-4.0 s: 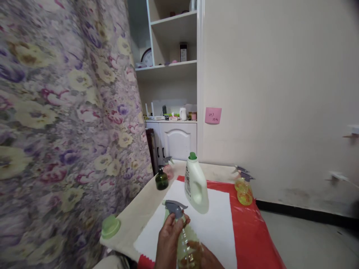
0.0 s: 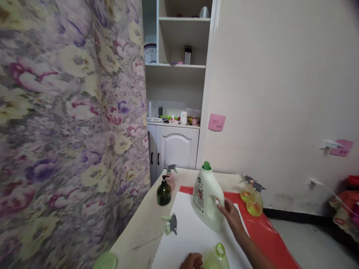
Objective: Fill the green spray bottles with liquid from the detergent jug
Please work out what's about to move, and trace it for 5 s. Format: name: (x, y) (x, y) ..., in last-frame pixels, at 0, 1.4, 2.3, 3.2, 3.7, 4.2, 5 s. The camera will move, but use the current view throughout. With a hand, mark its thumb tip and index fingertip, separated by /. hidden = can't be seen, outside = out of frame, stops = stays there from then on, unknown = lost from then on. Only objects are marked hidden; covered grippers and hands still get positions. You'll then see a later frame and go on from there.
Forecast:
green translucent spray bottle: (217, 261) (217, 261) (218, 266) (207, 263) (207, 264) stops
pale green detergent jug: (208, 198) (255, 228) (289, 263) (262, 251) stops
right hand: (218, 204)/(219, 200) (258, 207)/(272, 226) outside (276, 261)/(279, 261) (275, 262)/(281, 258) (273, 259)/(281, 257) (273, 258)/(282, 256)

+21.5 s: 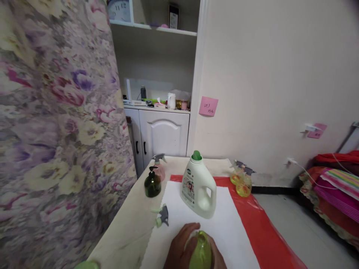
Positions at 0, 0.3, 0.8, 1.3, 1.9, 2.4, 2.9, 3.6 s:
gray and green trigger spray head: (163, 216) (166, 214) (165, 216) (167, 206) (188, 194) (209, 201) (207, 222) (211, 226)
left hand: (194, 236)/(198, 226) (167, 220)/(170, 213) (159, 225)/(161, 216) (166, 214)/(165, 207) (187, 206)/(187, 194) (209, 213)/(207, 205) (210, 235)/(205, 221) (215, 237)/(210, 228)
right hand: outside/(197, 233) outside/(202, 233) (201, 268)/(205, 231) (201, 268)/(204, 231) (199, 267)/(205, 231) (200, 268)/(204, 231) outside/(204, 231) outside/(204, 229)

